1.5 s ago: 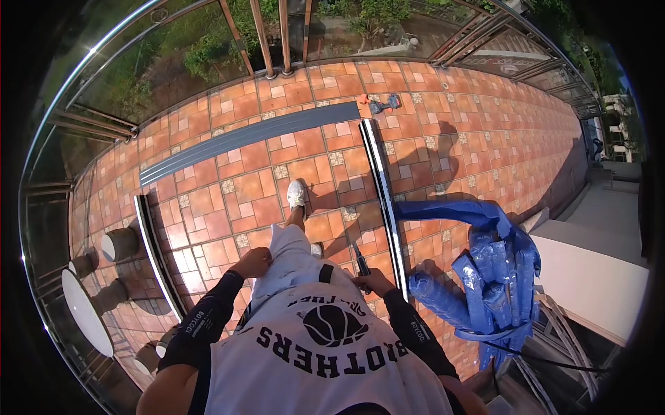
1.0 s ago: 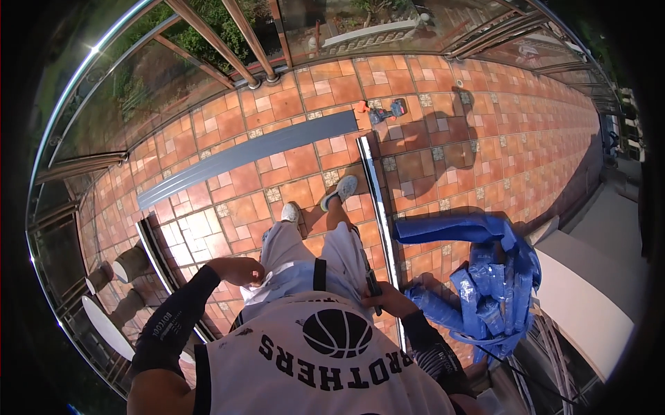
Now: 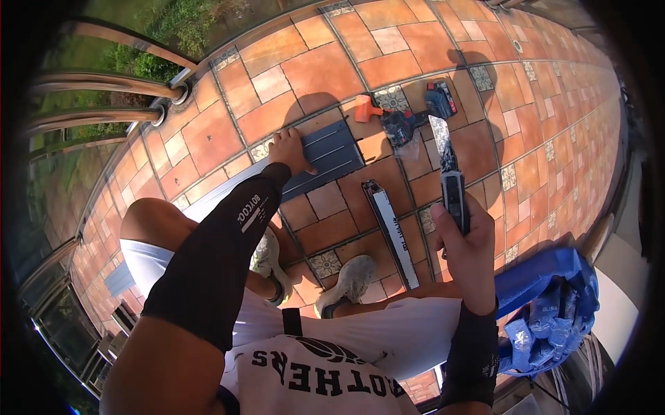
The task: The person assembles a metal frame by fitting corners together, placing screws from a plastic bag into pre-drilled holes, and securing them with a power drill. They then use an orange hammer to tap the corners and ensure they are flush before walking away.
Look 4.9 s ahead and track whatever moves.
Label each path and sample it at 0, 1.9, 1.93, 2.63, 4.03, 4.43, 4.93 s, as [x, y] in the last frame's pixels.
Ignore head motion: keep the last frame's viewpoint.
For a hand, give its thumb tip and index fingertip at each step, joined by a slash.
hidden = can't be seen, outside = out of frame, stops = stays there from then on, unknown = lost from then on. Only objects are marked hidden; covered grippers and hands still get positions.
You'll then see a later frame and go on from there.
utility knife: [452, 187] [381, 179] [381, 179] [379, 172] [406, 176] [386, 182] [384, 161]
long grey ribbed metal profile: [223, 195] [358, 162] [358, 162] [360, 157] [356, 160] [271, 193] [258, 198]
left hand: [311, 170]/[295, 135] [364, 167]/[361, 161] [363, 166]/[361, 162] [361, 167]/[359, 163] [371, 166]/[364, 160] [365, 139]/[359, 135] [351, 129]/[352, 124]
right hand: [433, 207]/[439, 218] [389, 191]/[396, 190] [388, 193]/[395, 192] [387, 188]/[392, 187] [405, 188]/[411, 192] [387, 191]/[384, 199] [383, 165]/[388, 174]

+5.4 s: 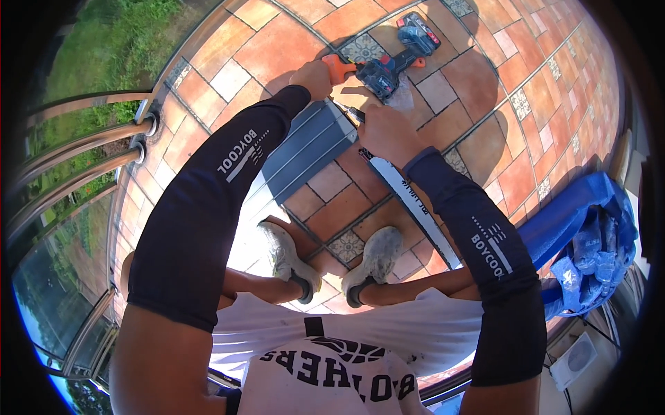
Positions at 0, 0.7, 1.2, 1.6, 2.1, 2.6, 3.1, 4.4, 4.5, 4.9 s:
utility knife: [356, 114] [346, 107] [351, 111] [372, 124] [383, 122] [366, 113] [337, 106] [351, 117] [350, 117] [354, 122]
long grey ribbed metal profile: [260, 197] [256, 199] [258, 194] [260, 190] [258, 170] [242, 160] [228, 166] [223, 166] stops
left hand: [332, 85]/[324, 81] [337, 88]/[327, 87] [330, 88]/[324, 88] [322, 59]/[315, 60] [339, 163]/[322, 110] [327, 137]/[312, 90] [317, 130]/[300, 88] [311, 123]/[299, 83] [310, 123]/[297, 83] [309, 124]/[292, 82]
right hand: [363, 124]/[374, 122] [352, 123]/[357, 121] [364, 126]/[367, 122] [379, 137]/[382, 130] [385, 130]/[389, 124] [368, 118]/[378, 116] [337, 110]/[348, 111] [355, 123]/[364, 122] [354, 124]/[363, 123] [360, 136]/[364, 133]

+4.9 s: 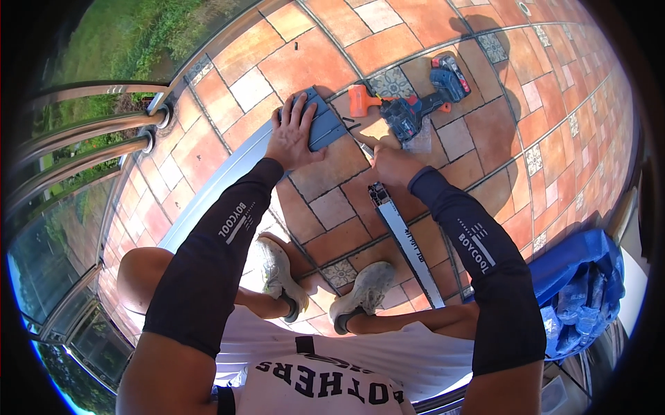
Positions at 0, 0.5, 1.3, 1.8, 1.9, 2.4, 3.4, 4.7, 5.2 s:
utility knife: [368, 151] [420, 176] [423, 213] stops
long grey ribbed metal profile: [226, 174] [225, 176] [274, 175] [281, 175] [280, 177] [221, 197] [224, 206] [256, 204] [320, 194]
left hand: [323, 148]/[314, 102] [322, 147]/[304, 96] [310, 150]/[283, 112] [313, 148]/[287, 110] [312, 149]/[286, 111] [317, 143]/[299, 121] [367, 210]/[373, 190] [295, 171]/[282, 139] [308, 207]/[305, 202]
right hand: [372, 168]/[375, 164] [423, 186]/[432, 176] [383, 198]/[382, 183] [392, 211]/[382, 199] [390, 210]/[380, 198] [390, 212]/[384, 200] [393, 212]/[381, 196] [391, 190]/[389, 148] [398, 240]/[408, 217]

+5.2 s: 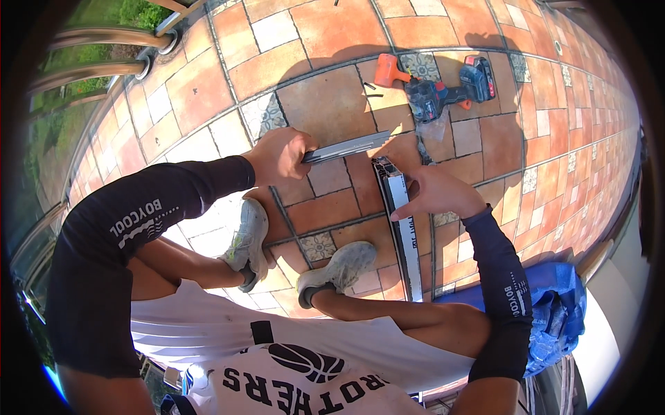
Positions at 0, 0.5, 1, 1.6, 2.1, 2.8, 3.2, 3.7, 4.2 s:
long grey ribbed metal profile: [322, 154] [344, 172] [346, 177] [175, 226] [154, 232] [162, 243] [152, 267] [148, 260] [177, 245]
black frame profile with white printed film: [408, 244] [408, 249] [409, 255] [383, 224] hidden hidden hidden hidden [391, 192]
left hand: [304, 165]/[302, 158] [313, 195]/[317, 186] [311, 204]/[317, 189] [332, 189]/[330, 167] [192, 219]/[192, 214] [192, 218]/[194, 217] [194, 264]/[183, 232] [175, 281]/[157, 262] [237, 229]/[230, 204]
right hand: [397, 219]/[408, 199] [388, 214]/[403, 200] [389, 212]/[403, 202] [371, 177]/[366, 163] [398, 143]/[388, 119] [378, 142]/[366, 114] [255, 196]/[250, 175] [188, 242]/[191, 220] [281, 94]/[295, 86]

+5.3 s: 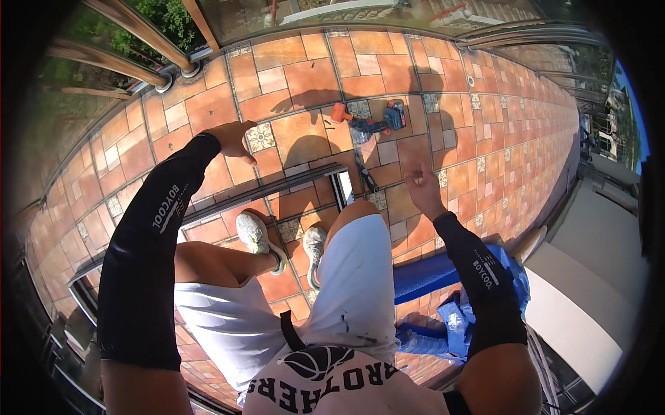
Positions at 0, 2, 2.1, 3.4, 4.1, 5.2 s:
long grey ribbed metal profile: [213, 211] [213, 211] [213, 211] [273, 190] [288, 186] [292, 205]
cordless power drill: [376, 126] [376, 126] [376, 126] [286, 127] [300, 140] [300, 140]
small clear plastic bag of screws: [365, 148] [365, 148] [365, 148] [365, 148] [360, 146] [343, 120]
left hand: [249, 170]/[253, 127] [585, 242]/[579, 248] [578, 234]/[573, 239] [310, 173]/[305, 176] [313, 163]/[301, 164] [351, 113]/[344, 116]
right hand: [405, 173]/[409, 160] [572, 167]/[568, 167] [546, 161]/[540, 160] [294, 132]/[286, 120] [358, 136]/[350, 131] [341, 113]/[345, 112]

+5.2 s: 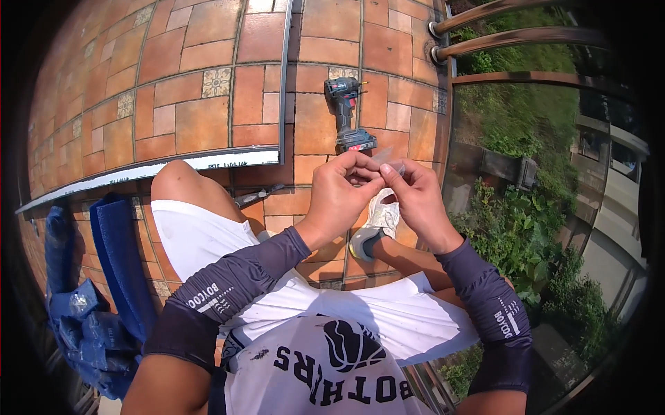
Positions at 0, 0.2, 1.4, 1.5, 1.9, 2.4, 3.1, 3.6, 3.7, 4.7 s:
small clear plastic bag of screws: [382, 162] [383, 176] [400, 188] [401, 186] [395, 169] [418, 171] [414, 177] [409, 182] stops
left hand: [383, 177]/[379, 169] [376, 179]/[366, 162] [408, 208]/[400, 205] [405, 200]/[397, 202] [400, 190]/[394, 196] [387, 156]/[399, 155] [395, 171]/[400, 171] [396, 177]/[399, 173] [397, 175]/[401, 171] [387, 170]/[388, 160]
right hand: [386, 164]/[378, 173] [406, 182]/[394, 185] [414, 194]/[413, 199] [415, 194]/[413, 199] [415, 193]/[413, 185] [429, 173]/[415, 157] [420, 179]/[409, 163] [415, 181]/[402, 167] [412, 182]/[400, 166] [414, 185]/[410, 176]

